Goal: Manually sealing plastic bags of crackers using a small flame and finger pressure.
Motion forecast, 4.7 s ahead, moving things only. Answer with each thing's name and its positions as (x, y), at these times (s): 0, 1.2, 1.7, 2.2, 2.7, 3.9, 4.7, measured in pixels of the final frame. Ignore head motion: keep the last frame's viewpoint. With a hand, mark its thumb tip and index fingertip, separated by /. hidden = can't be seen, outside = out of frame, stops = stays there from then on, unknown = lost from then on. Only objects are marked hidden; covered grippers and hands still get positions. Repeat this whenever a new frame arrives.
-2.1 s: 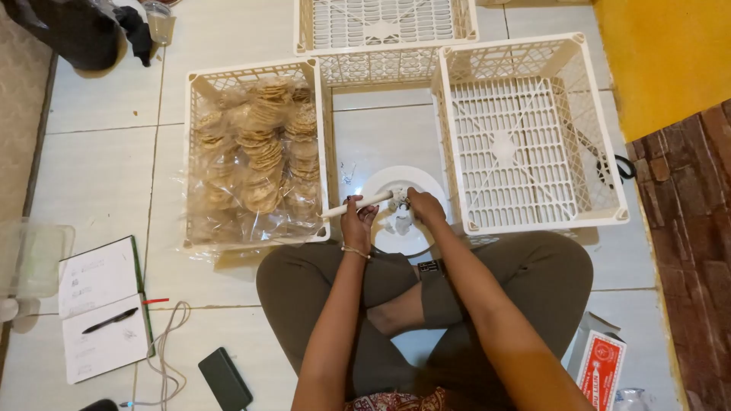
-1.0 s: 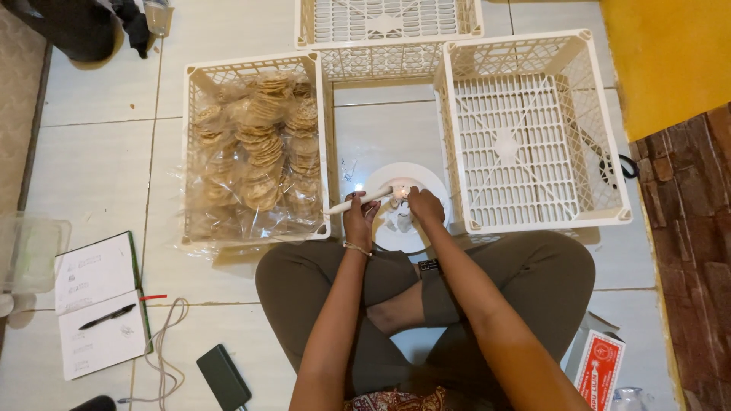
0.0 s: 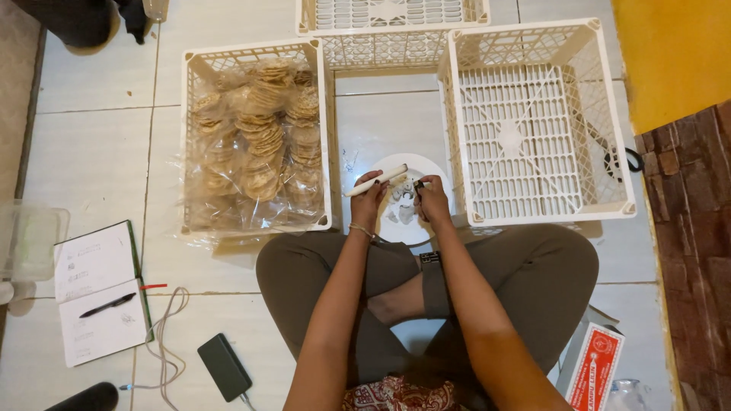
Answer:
white candle: (377, 180) (376, 182) (375, 182) (374, 183) (369, 183) (396, 163) (397, 166)
black lighter: (418, 186) (413, 190) (414, 189) (414, 191) (422, 186) (397, 257) (395, 257)
left hand: (377, 183)/(376, 173) (376, 184)/(375, 175) (375, 184)/(375, 176) (375, 185)/(374, 177) (369, 184)/(364, 176) (401, 167)/(397, 153) (402, 172)/(399, 158)
right hand: (423, 190)/(422, 182) (414, 193)/(412, 187) (414, 192)/(412, 187) (415, 194)/(413, 189) (424, 189)/(427, 180) (402, 263)/(395, 245) (402, 265)/(395, 246)

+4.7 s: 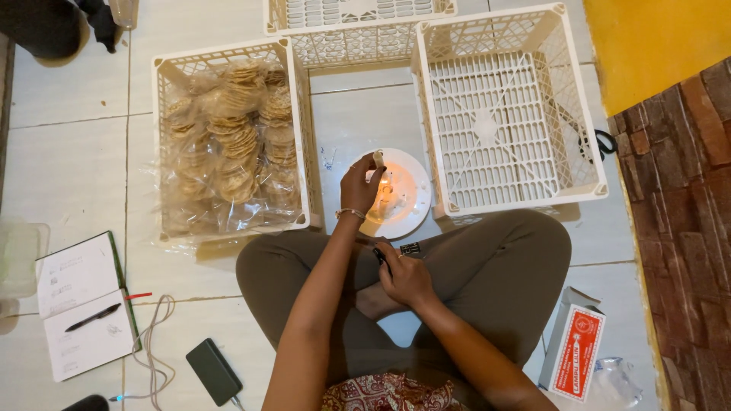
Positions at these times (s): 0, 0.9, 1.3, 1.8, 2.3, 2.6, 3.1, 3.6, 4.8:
white candle: (378, 163) (377, 164) (369, 178) (381, 184) (382, 183) (383, 182) (386, 182) stops
left hand: (383, 169)/(379, 155) (381, 172)/(375, 159) (375, 183)/(370, 172) (384, 187)/(380, 176) (383, 188)/(382, 176) (384, 187)/(382, 175) (385, 185)/(383, 175) (388, 186)/(387, 179) (391, 189)/(383, 171)

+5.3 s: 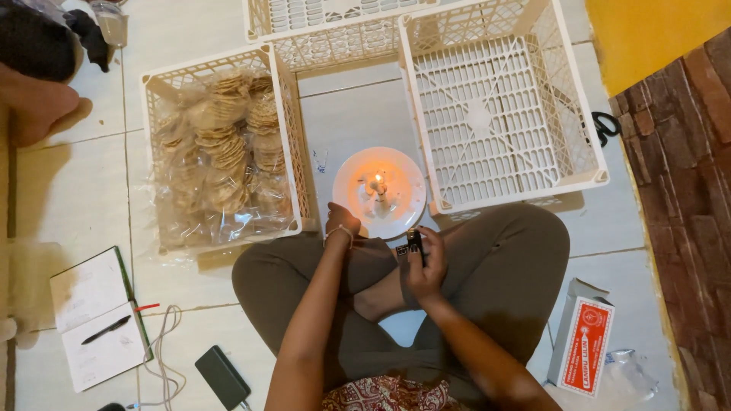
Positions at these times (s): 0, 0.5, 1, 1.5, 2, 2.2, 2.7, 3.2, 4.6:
black lighter: (415, 243) (415, 237) (422, 227) (421, 228) (421, 228) (423, 228) (422, 232) hidden (423, 230)
white plate: (379, 193) (380, 189) (377, 178) (379, 181) (378, 168) (375, 169) (364, 175) (380, 204) (366, 174)
left hand: (353, 221)/(330, 204) (340, 194)/(323, 169) (333, 166)/(332, 158) (339, 176)/(337, 174) (334, 164)/(333, 160) (327, 160)/(328, 156) (302, 164)/(307, 155) (301, 174)/(309, 161) (342, 205)/(342, 202)
right hand: (414, 246)/(418, 228) (417, 241)/(422, 222) (423, 231)/(431, 213) (422, 231)/(429, 213) (421, 233)/(428, 214) (426, 232)/(431, 214) (423, 239)/(429, 219) (421, 250)/(436, 228) (424, 240)/(429, 218)

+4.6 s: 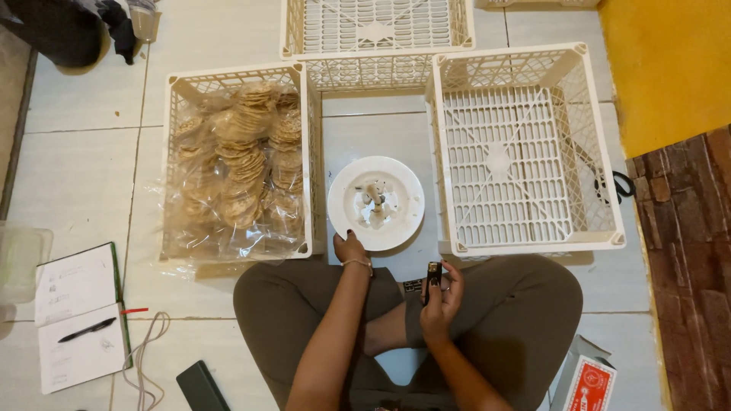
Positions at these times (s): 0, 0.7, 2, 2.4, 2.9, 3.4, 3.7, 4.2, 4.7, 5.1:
black lighter: (434, 275) (431, 278) (391, 224) stops
white plate: (376, 203) (375, 208) (383, 216) stops
left hand: (348, 232)/(349, 229) (349, 238)/(346, 233) (363, 165)/(396, 183) (370, 166)/(399, 181) (361, 162)/(392, 174) (339, 158)/(373, 165) (344, 159)/(376, 167) (375, 162)/(403, 173) (374, 159)/(403, 171) (366, 158)/(395, 167)
right hand: (434, 286)/(441, 264) (430, 288)/(437, 266) (395, 231)/(391, 215) stops

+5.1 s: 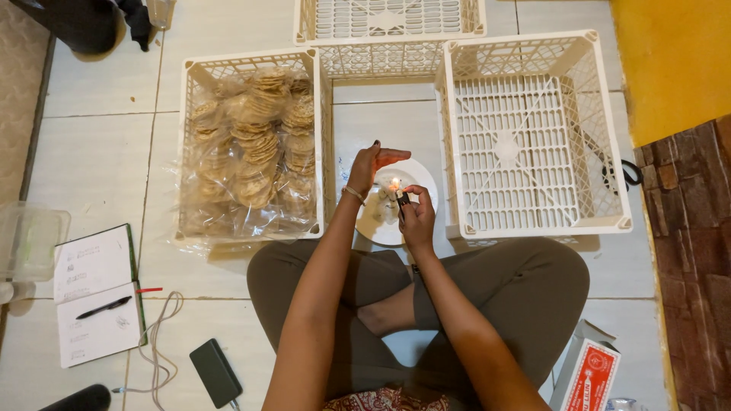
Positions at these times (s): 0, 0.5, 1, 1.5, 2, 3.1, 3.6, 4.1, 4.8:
black lighter: (403, 201) (402, 202) (402, 201) (402, 202) (423, 202) (394, 198) (431, 205) (420, 208) (417, 206)
left hand: (377, 141)/(405, 150) (374, 142)/(403, 151) (375, 143)/(403, 152) (372, 144)/(400, 153) (366, 151)/(395, 157) (352, 193)/(359, 185) (349, 190)/(360, 184) (367, 157)/(398, 168) (382, 154)/(410, 167)
right hand: (406, 207)/(405, 192) (406, 208)/(405, 192) (406, 208)/(405, 192) (405, 209)/(406, 192) (426, 205)/(430, 186) (396, 205)/(398, 196) (435, 208)/(443, 197) (423, 211)/(424, 200) (422, 211)/(423, 197)

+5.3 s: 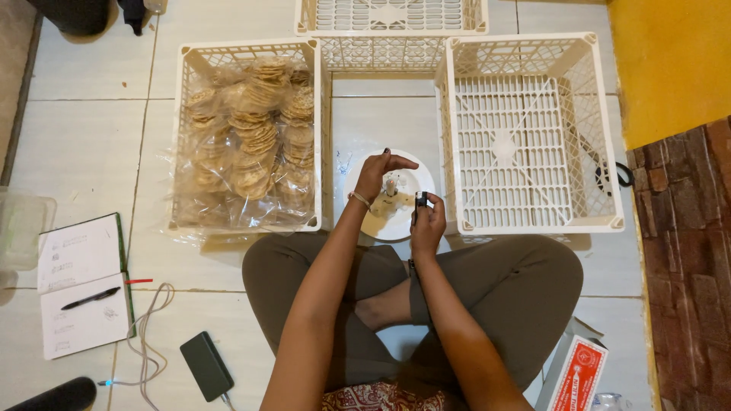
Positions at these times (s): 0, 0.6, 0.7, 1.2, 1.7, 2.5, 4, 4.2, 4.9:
black lighter: (419, 203) (402, 200) (401, 200) (400, 195) (401, 194) (402, 193) (417, 201) stops
left hand: (387, 148)/(413, 162) (384, 148)/(410, 161) (384, 148)/(410, 161) (383, 148)/(409, 159) (375, 143)/(403, 152) (331, 143)/(363, 140) (341, 167)/(370, 168) stops
right hand: (423, 208)/(424, 195) (408, 206)/(406, 188) (406, 205)/(403, 188) (402, 201)/(402, 185) (402, 200)/(403, 186) (403, 199)/(403, 184) (418, 203)/(413, 199) (415, 204)/(411, 202) (413, 207)/(410, 206)

